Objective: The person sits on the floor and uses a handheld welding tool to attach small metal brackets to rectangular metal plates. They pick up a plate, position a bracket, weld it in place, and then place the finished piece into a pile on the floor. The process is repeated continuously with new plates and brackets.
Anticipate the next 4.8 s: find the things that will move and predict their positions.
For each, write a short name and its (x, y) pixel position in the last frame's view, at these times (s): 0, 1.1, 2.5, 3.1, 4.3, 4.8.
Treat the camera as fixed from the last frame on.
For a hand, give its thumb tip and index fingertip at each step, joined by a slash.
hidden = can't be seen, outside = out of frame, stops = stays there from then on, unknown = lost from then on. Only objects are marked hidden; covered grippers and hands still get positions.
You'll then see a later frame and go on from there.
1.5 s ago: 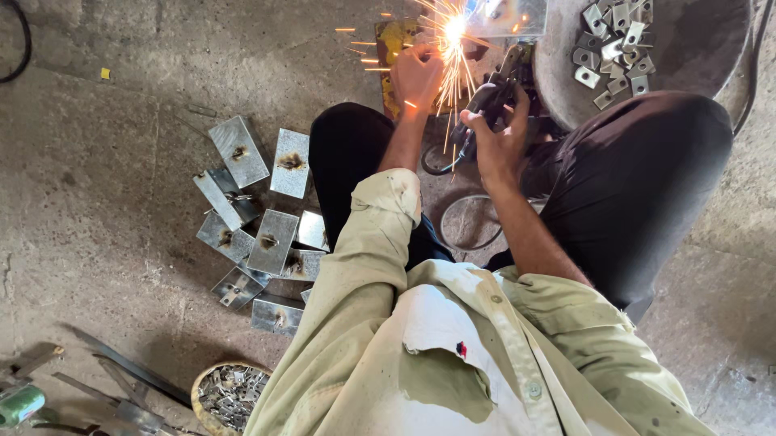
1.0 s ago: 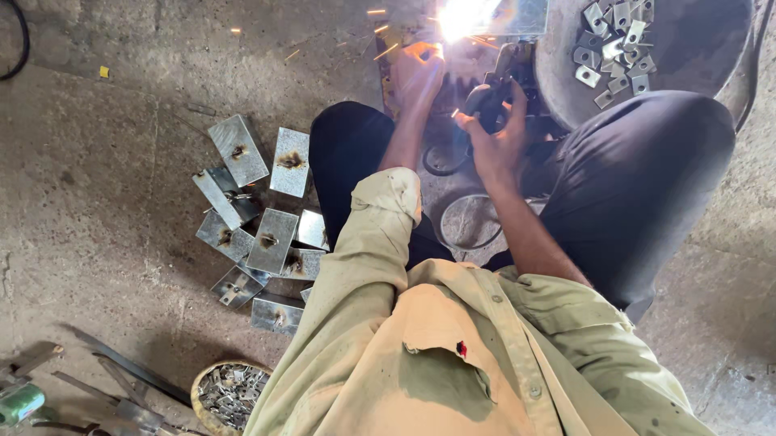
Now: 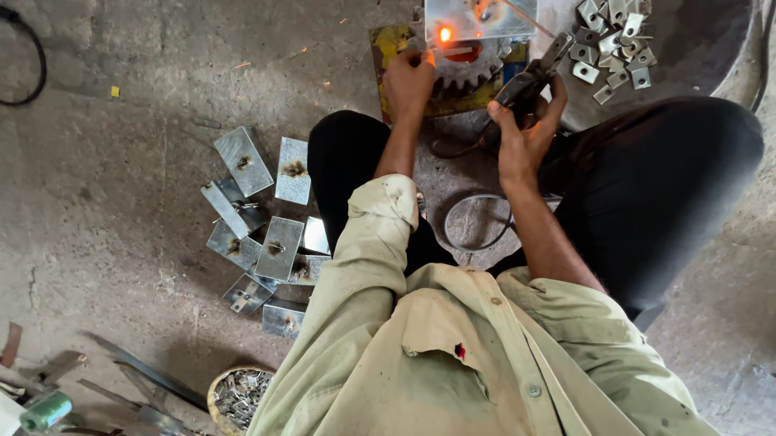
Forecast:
black welding electrode holder: (529, 82) (594, 88) (504, 94) (505, 93) (553, 78) (558, 86)
rectangular metal plate: (481, 16) (484, 24) (432, 10) (432, 10) (437, 13) outside
small metal bracket with hole: (438, 51) (474, 86) hidden hidden (478, 45) hidden
left hand: (427, 53)/(420, 52) (422, 52)/(430, 42) (421, 55)/(425, 53) (420, 54)/(423, 53) (416, 58)/(419, 56) (441, 42)/(436, 23)
right hand: (494, 107)/(551, 73) (565, 96)/(629, 75) (477, 125)/(523, 74) (478, 122)/(518, 74) (514, 100)/(583, 63) (518, 100)/(587, 69)

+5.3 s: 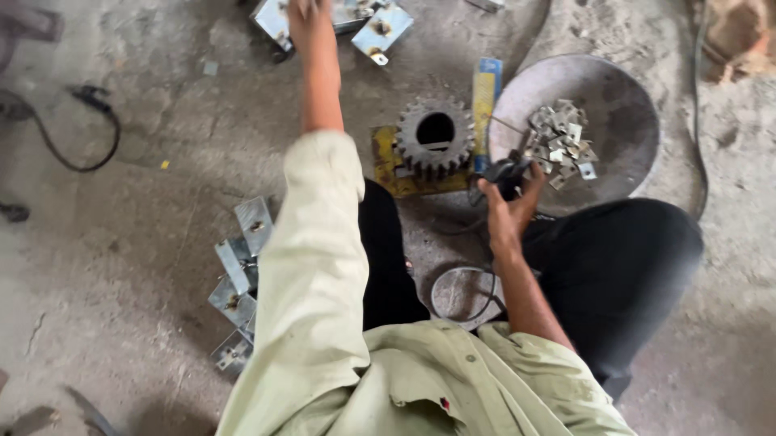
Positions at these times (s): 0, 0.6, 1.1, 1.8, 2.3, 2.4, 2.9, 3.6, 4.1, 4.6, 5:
black welding electrode holder: (508, 172) (501, 201) (511, 177) (488, 171) (509, 179) (520, 184) (546, 191) (744, 200) (752, 186) (739, 177) (722, 195)
rectangular metal plate: (300, 218) (300, 218) (299, 211) (321, 203) (353, 103) (388, 89) (453, 129) (440, 124) stops
left hand: (325, 35)/(313, 19) (292, 317)/(284, 308) (348, 223)/(317, 215) (362, 218)/(327, 237) (377, 153)/(325, 122) (398, 145)/(347, 94) (421, 166)/(417, 104) (551, 169)/(559, 154) (543, 164)/(548, 134) (545, 158)/(542, 146) (566, 172)/(560, 167)
right hand: (482, 186)/(530, 166) (490, 199)/(525, 171) (493, 191)/(529, 167) (470, 183)/(507, 159) (493, 185)/(531, 167) (501, 187)/(539, 172) (536, 193)/(572, 178) (717, 209)/(768, 196) (735, 195)/(769, 179) (719, 189)/(760, 171) (706, 209)/(740, 183)

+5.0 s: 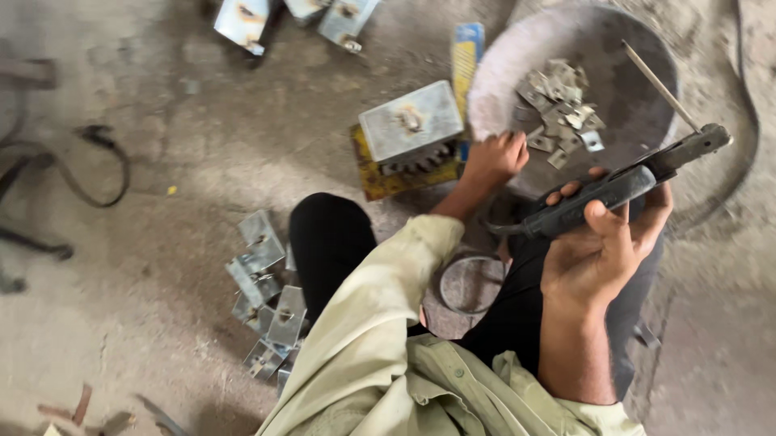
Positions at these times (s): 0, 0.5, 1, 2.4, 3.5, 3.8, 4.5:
black welding electrode holder: (618, 188) (494, 201) (431, 201) (377, 189) (370, 189) (372, 187) (375, 181)
small metal bracket with hole: hidden (287, 258) (262, 229) (345, 161) (346, 157) stops
left hand: (523, 148)/(516, 143) (294, 268)/(289, 265) (264, 234)/(258, 227) (342, 168)/(347, 171) (341, 164)/(345, 165) (342, 163)/(346, 166) (350, 162)/(354, 170)
right hand: (595, 211)/(645, 168) (484, 207)/(506, 172) (421, 209)/(438, 180) (355, 211)/(386, 175) (354, 208)/(380, 172) (356, 209)/(383, 172) (362, 203)/(388, 166)

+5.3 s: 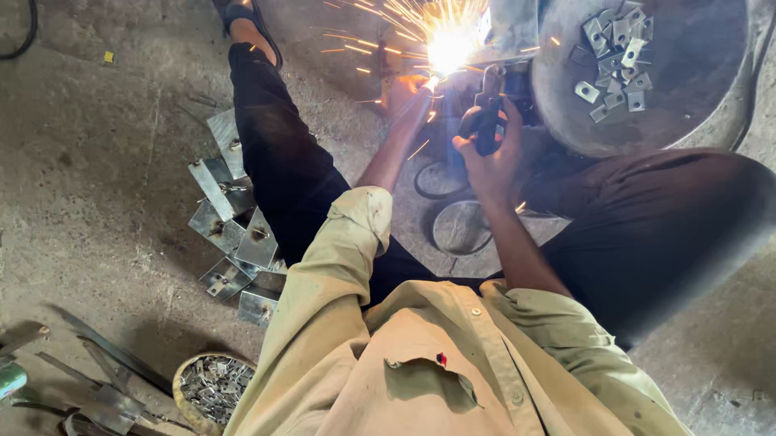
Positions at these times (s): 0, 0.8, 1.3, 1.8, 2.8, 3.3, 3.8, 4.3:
black welding electrode holder: (484, 116) (498, 112) (566, 119) (573, 120) (528, 108) (507, 108) stops
rectangular metal plate: (495, 29) (495, 29) (495, 29) (476, 42) (449, 30) (448, 26) (446, 23) (442, 18)
small metal bracket with hole: (434, 80) (434, 80) (434, 80) (423, 87) (490, 58) (496, 56) hidden hidden
left hand: (436, 77)/(434, 96) (428, 86)/(426, 105) (431, 81)/(428, 94) (404, 20)/(401, 10) (425, 68)/(417, 59) (431, 65)/(420, 52) stops
right hand: (457, 140)/(502, 95) (482, 126)/(522, 89) (584, 116)/(564, 114) (579, 117)/(564, 115) (490, 136)/(566, 86) (476, 144)/(533, 89) (480, 141)/(540, 89) (479, 138)/(538, 86)

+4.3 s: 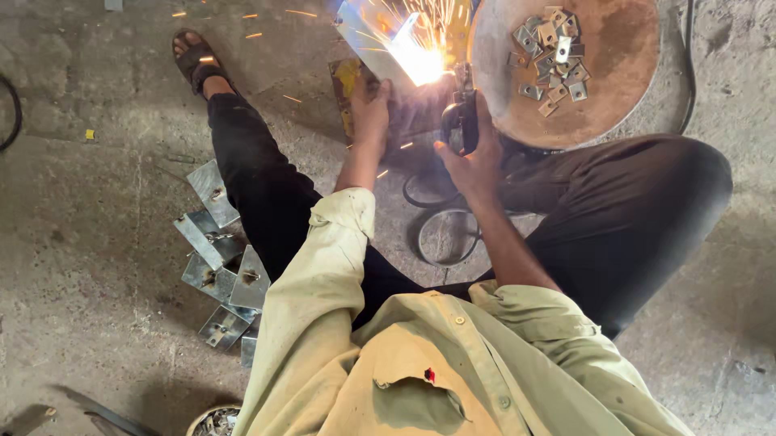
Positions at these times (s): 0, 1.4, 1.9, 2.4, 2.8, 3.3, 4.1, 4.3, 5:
black welding electrode holder: (461, 116) (499, 102) (651, 94) outside outside outside (543, 131) (496, 128) (437, 113)
rectangular metal plate: (383, 41) (384, 47) (405, 47) (424, 42) stops
small metal bracket with hole: hidden hidden (455, 25) outside stops
small metal bracket with hole: hidden hidden hidden hidden hidden (539, 46) (391, 98) (382, 90) (386, 81)
left hand: (388, 84)/(379, 72) (384, 83)/(390, 82) (425, 87)/(429, 87) (496, 84)/(491, 92) (552, 76)/(561, 47) (532, 76)/(545, 57) (389, 103)/(385, 104) (381, 97)/(373, 97) (386, 87)/(396, 101)
right hand: (438, 145)/(482, 89) (467, 126)/(530, 87) (609, 117)/(695, 80) (766, 139)/outside outside outside (530, 145)/(554, 110) (469, 141)/(489, 121) (409, 140)/(448, 101)

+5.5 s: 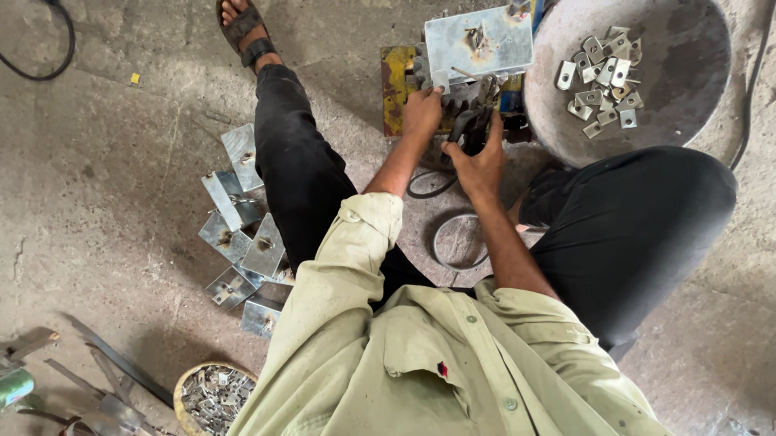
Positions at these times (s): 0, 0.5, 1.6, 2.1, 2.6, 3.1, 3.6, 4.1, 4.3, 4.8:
black welding electrode holder: (477, 119) (476, 121) (481, 120) (478, 116) (474, 116) (534, 104) (557, 114) (582, 117) (575, 111) (519, 106)
rectangular metal plate: (479, 44) (479, 44) (479, 44) (479, 44) (479, 44) (479, 44) (478, 46) (464, 64) (473, 58) (444, 38)
small metal bracket with hole: (519, 6) (519, 6) hidden hidden hidden hidden (516, 9) (445, 13) (447, 8) (399, 0)
small metal bracket with hole: (440, 82) (442, 83) hidden hidden hidden (440, 90) (437, 87) (475, 114) (493, 103) (489, 64)
left hand: (438, 88)/(439, 97) (439, 89)/(439, 96) (438, 94)/(441, 104) (441, 96)/(443, 106) (441, 91)/(441, 100) (440, 87)/(442, 101) (425, 32)/(412, 29) (428, 84)/(435, 87) (430, 79)/(440, 84) (423, 82)/(426, 73)
right hand: (447, 144)/(493, 109) (447, 145)/(491, 110) (457, 141)/(485, 100) (452, 149)/(494, 99) (449, 150)/(490, 99) (506, 120)/(554, 94) (528, 125)/(573, 101) (558, 122)/(595, 107) (546, 119)/(592, 103) (489, 130)/(546, 89)

